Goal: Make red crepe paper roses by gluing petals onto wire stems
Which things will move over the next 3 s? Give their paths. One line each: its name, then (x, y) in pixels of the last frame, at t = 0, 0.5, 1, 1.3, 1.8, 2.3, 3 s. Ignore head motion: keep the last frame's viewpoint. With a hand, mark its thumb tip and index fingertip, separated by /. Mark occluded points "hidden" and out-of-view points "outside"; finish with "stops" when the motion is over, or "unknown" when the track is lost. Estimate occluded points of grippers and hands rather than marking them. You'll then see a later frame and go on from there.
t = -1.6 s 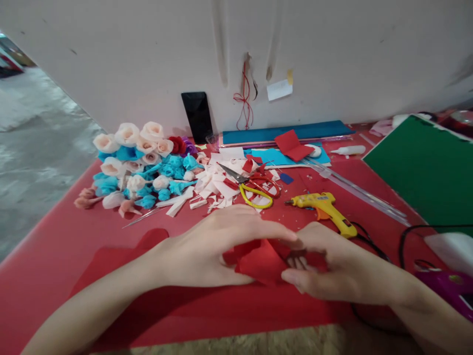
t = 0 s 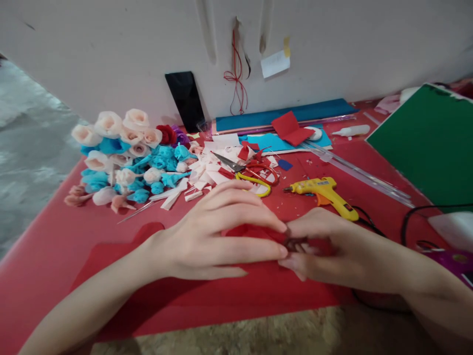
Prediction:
red crepe paper rose on wire stem: (259, 243) (258, 245) (259, 253) (260, 259) (264, 241) stops
left hand: (263, 265)/(281, 250) (263, 258)/(276, 260) (241, 243)/(286, 216) (251, 259)/(284, 251) (256, 257)/(274, 259) (265, 267)/(272, 262) (263, 263)/(273, 263)
right hand: (280, 264)/(308, 267) (278, 260)/(302, 265) (283, 265)/(318, 263) (282, 264)/(308, 266) (282, 258)/(301, 263) (279, 237)/(279, 246) (276, 222)/(280, 230)

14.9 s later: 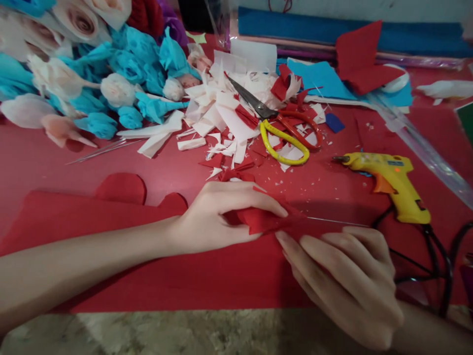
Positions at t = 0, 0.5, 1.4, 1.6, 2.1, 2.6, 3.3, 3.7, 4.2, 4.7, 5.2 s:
red crepe paper rose on wire stem: (264, 219) (266, 217) (265, 218) (266, 219) (269, 220) (316, 186) hidden hidden hidden hidden hidden
left hand: (274, 230)/(281, 218) (270, 228)/(289, 220) (269, 230)/(289, 221) (268, 230)/(288, 221) (269, 235)/(294, 223) (286, 225)/(297, 196) unknown
right hand: (294, 245)/(279, 239) (296, 247)/(281, 234) (320, 236)/(316, 220) (301, 230)/(298, 196) (292, 230)/(290, 212) (342, 229)/(340, 225) unknown

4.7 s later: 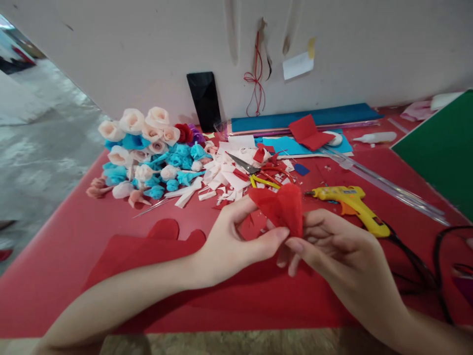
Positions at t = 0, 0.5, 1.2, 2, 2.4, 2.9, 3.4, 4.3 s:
left hand: (285, 230)/(284, 226) (286, 229)/(283, 223) (290, 229)/(285, 218) (290, 230)/(285, 230) (286, 226)/(283, 230) (280, 221)/(280, 234) (273, 213)/(278, 236) (283, 224)/(280, 210)
right hand: (282, 241)/(291, 245) (284, 241)/(290, 244) (283, 235)/(287, 243) (286, 240)/(292, 241) (284, 239)/(289, 240) (286, 240)/(287, 237) (289, 240)/(290, 238) (296, 229)/(290, 230)

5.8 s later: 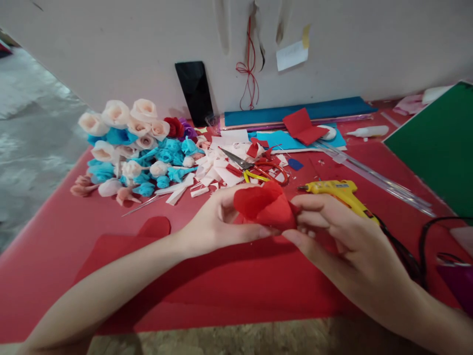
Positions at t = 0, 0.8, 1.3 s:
red crepe paper rose on wire stem: (266, 206) (273, 238) (271, 233)
left hand: (271, 234)/(279, 212) (278, 234)/(290, 240) (273, 236)/(287, 234)
right hand: (284, 231)/(280, 210) (296, 247)/(283, 236) (290, 241)/(285, 230)

